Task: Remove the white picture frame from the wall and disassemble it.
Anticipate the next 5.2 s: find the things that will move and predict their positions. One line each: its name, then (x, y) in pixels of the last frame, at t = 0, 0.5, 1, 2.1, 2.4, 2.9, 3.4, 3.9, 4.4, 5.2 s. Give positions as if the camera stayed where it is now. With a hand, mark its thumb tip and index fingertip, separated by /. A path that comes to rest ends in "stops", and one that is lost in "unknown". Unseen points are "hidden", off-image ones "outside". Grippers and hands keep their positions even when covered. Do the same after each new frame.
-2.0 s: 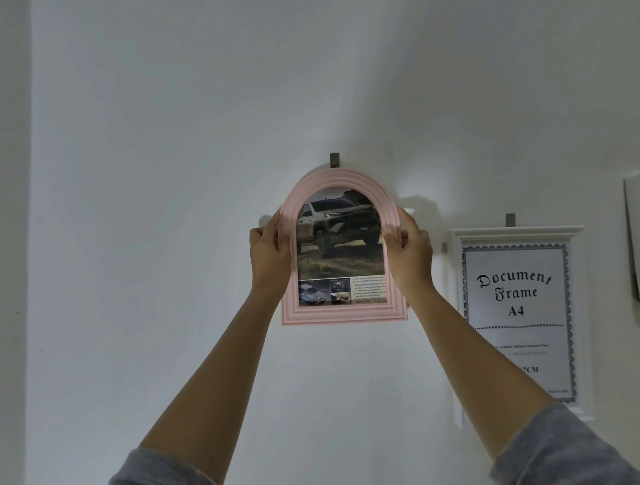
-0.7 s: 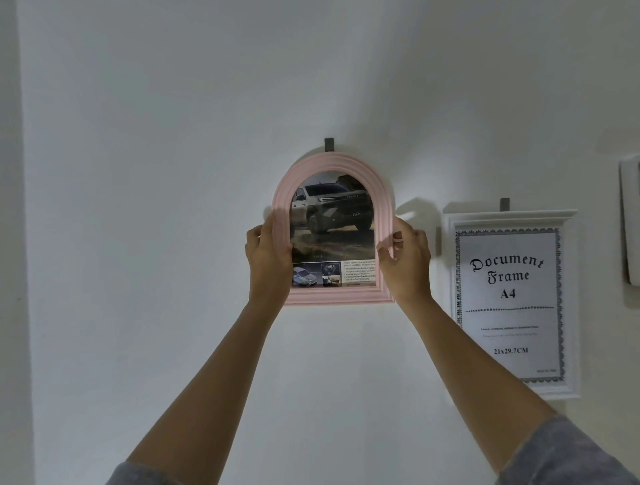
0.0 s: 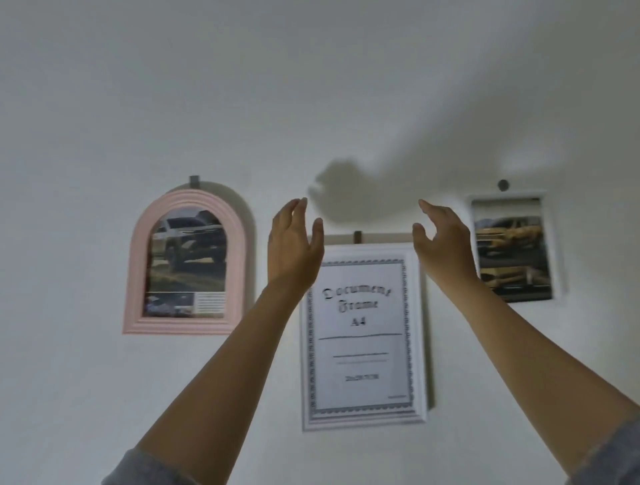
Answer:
small white picture frame: (512, 248) (512, 248) (495, 247) outside outside outside outside outside outside outside
yellow truck picture with SAFETY page on reverse: (512, 248) (512, 248) (506, 248) outside outside hidden hidden hidden hidden hidden
left hand: (318, 218)/(302, 196) (479, 263)/(458, 240) (485, 272)/(464, 244) outside outside outside outside outside outside unknown
right hand: (420, 222)/(421, 198) (562, 277)/(566, 253) (558, 284)/(559, 264) outside outside outside outside outside outside outside

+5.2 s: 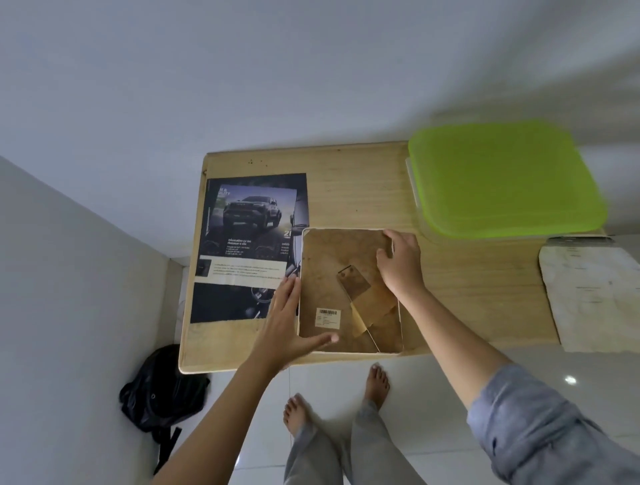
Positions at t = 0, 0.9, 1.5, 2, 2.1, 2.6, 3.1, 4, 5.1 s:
small white picture frame: (349, 291) (348, 290) (351, 288) (341, 288) (335, 289) (342, 286) (346, 285) (330, 305) (327, 307)
brown backing board: (349, 291) (348, 288) (351, 285) (367, 292) (375, 297) (446, 328) (444, 317) stops
yellow truck picture with SAFETY page on reverse: hidden hidden hidden (339, 290) (339, 290) (339, 290) (339, 290) (339, 290) (328, 302)
left hand: (340, 335)/(298, 271) (344, 355)/(296, 278) (342, 350)/(295, 279) (335, 348)/(290, 279) (334, 349)/(291, 281) (336, 347)/(295, 282) (351, 340)/(296, 286) (336, 368)/(281, 305) (335, 367)/(282, 307)
right hand: (381, 250)/(383, 231) (380, 259)/(384, 224) (384, 270)/(389, 238) (401, 276)/(405, 246) (412, 283)/(416, 254) (489, 313)/(492, 291) (477, 310)/(482, 289) (353, 318)/(370, 286) (345, 321)/(362, 290)

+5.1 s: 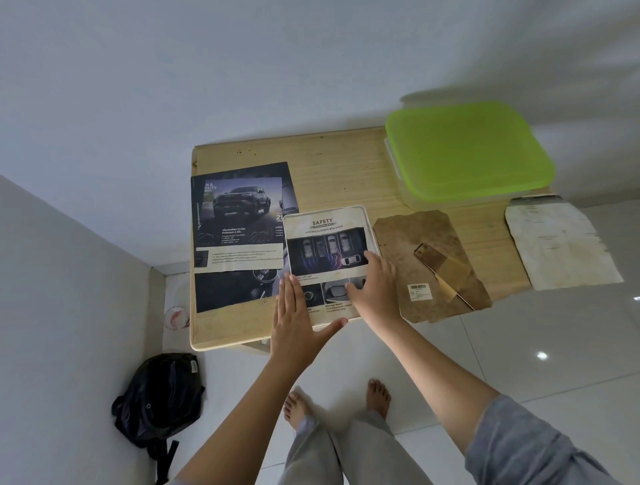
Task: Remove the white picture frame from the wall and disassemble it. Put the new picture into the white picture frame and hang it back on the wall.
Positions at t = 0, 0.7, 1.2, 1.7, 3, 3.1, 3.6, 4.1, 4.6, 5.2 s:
yellow truck picture with SAFETY page on reverse: (331, 265) (374, 246) (500, 250) (499, 246) (528, 245) (531, 243) stops
left hand: (346, 317)/(290, 272) (352, 315)/(293, 270) (359, 305)/(290, 270) (357, 305)/(287, 275) (356, 304)/(287, 276) (356, 305)/(287, 276) (354, 304)/(286, 275) (338, 296)/(285, 275) (242, 263)/(217, 250) (246, 270)/(220, 253)
right hand: (349, 280)/(361, 251) (412, 247)/(413, 218) (560, 261)/(556, 242) (512, 249)/(549, 236) (526, 256)/(550, 248) (523, 257)/(547, 250) (519, 256)/(542, 250) (513, 245)/(531, 229) (302, 212)/(300, 193) (259, 189)/(260, 181)

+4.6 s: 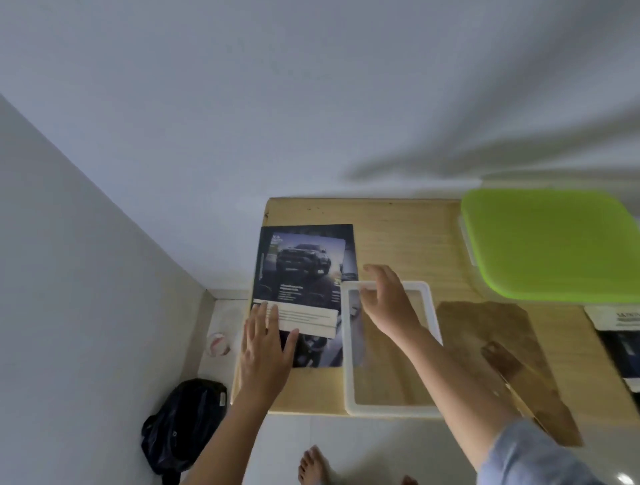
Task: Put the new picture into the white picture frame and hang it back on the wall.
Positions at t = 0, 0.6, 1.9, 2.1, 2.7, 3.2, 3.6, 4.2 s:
dark truck picture with car interior on reverse: (301, 284) (297, 287) (349, 262) (381, 260) (466, 257) (409, 262) (388, 320) (395, 344)
left hand: (294, 328)/(272, 307) (297, 333)/(274, 309) (296, 336)/(275, 303) (344, 304)/(317, 271) (467, 327)/(469, 298) (373, 302)/(380, 286) (342, 353)/(337, 337) (363, 375)/(342, 352)
right hand: (363, 285)/(363, 264) (322, 250)/(324, 241) (389, 252)/(402, 215) (420, 250)/(437, 212) (497, 256)/(524, 216) (424, 288)/(425, 275) (423, 331)/(427, 305) (434, 358)/(444, 325)

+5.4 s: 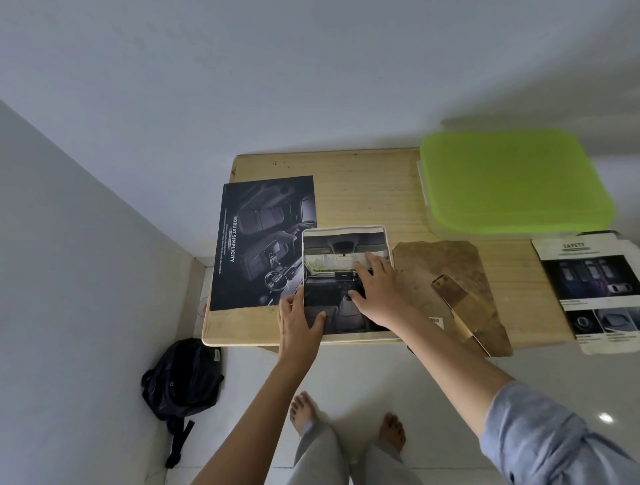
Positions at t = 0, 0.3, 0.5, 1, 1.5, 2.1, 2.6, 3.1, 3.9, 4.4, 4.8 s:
brown backing board: (450, 297) (450, 297) (450, 297) (450, 297) (463, 304) (479, 319) (386, 300) (348, 286) stops
left hand: (323, 311)/(302, 283) (322, 301)/(301, 279) (392, 295)/(378, 265) (469, 333)/(447, 295) (454, 317)/(427, 287) (465, 321)/(434, 288) (354, 298)/(333, 278) (311, 282)/(298, 265) (311, 294)/(301, 275) (318, 293)/(303, 273) (337, 323)/(307, 283)
right hand: (349, 287)/(355, 256) (380, 278)/(381, 255) (446, 287)/(455, 258) (486, 320)/(488, 291) (498, 323)/(510, 293) (525, 322)/(531, 302) (426, 292)/(428, 270) (381, 276)/(385, 260) (384, 285)/(391, 259) (382, 283)/(392, 255) (373, 316)/(394, 264)

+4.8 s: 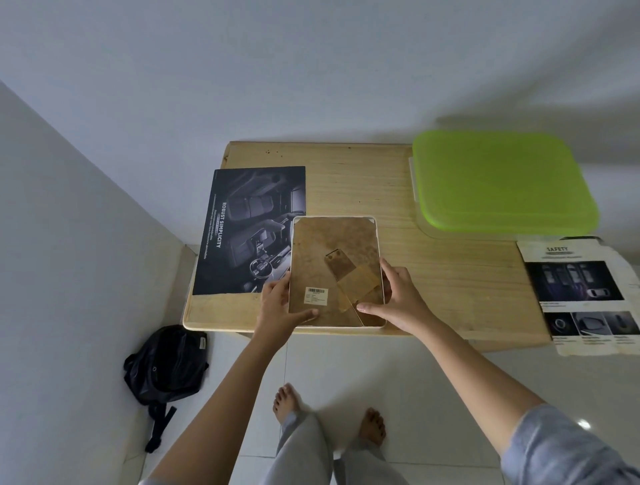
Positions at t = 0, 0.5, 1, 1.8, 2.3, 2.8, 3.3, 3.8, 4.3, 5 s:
small white picture frame: (336, 272) (337, 269) (336, 269) (336, 270) (335, 272) (336, 271) (341, 272) (357, 210) (314, 127) (280, 128)
brown backing board: (336, 272) (337, 269) (336, 269) (336, 270) (335, 272) (336, 271) (341, 272) (357, 210) hidden hidden
left hand: (321, 310)/(294, 270) (319, 304)/(293, 270) (306, 305)/(291, 281) (313, 263)/(297, 240) (319, 260)/(301, 231) (318, 267)/(292, 243) (322, 284)/(298, 256) (349, 155)/(332, 123) (295, 67)/(275, 45) (187, 22)/(188, 12)
right hand: (356, 305)/(381, 256) (357, 300)/(380, 257) (356, 301)/(379, 257) (351, 259)/(366, 229) (340, 254)/(352, 238) (353, 262)/(371, 238) (377, 260)/(372, 247) (384, 197)/(394, 172) (308, 159)/(316, 110) (340, 101)/(341, 74)

